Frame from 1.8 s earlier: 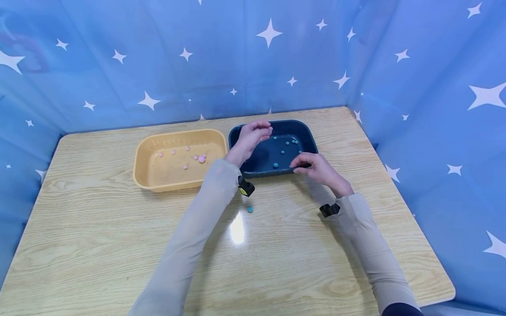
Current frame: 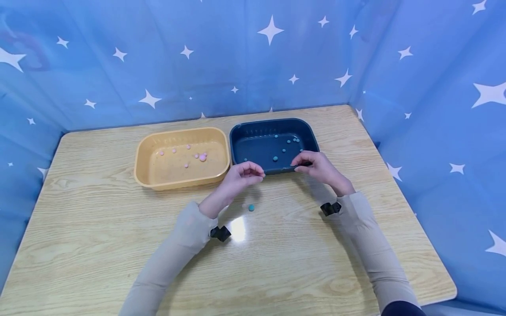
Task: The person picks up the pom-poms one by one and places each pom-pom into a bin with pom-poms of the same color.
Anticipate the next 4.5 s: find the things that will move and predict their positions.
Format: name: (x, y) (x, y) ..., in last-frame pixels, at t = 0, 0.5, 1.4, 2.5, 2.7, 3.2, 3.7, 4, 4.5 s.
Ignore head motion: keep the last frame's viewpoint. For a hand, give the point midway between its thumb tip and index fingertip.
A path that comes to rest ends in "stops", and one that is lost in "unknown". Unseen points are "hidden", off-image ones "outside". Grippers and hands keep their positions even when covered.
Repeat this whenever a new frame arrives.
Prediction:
teal pom-pom: (251, 207) (251, 207) (251, 208) (260, 198) (261, 195) (264, 181) (268, 164) (271, 156) (272, 146)
left hand: (269, 176) (266, 191) (259, 207) (268, 198) (269, 194) (272, 180) (276, 162) (279, 154) (281, 142)

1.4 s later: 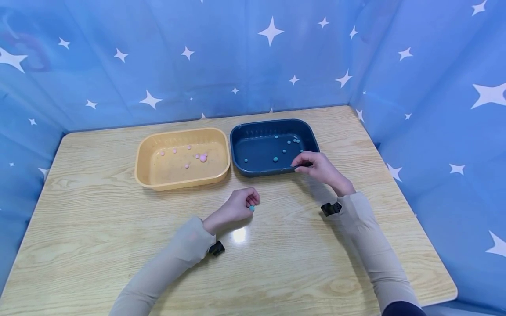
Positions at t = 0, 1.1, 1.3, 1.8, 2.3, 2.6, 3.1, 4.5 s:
teal pom-pom: (251, 208) (260, 198) (261, 195) (264, 181) (268, 165) (271, 157) (273, 147) (259, 144)
left hand: (259, 207) (268, 198) (269, 194) (273, 180) (276, 162) (280, 155) (281, 143) unknown

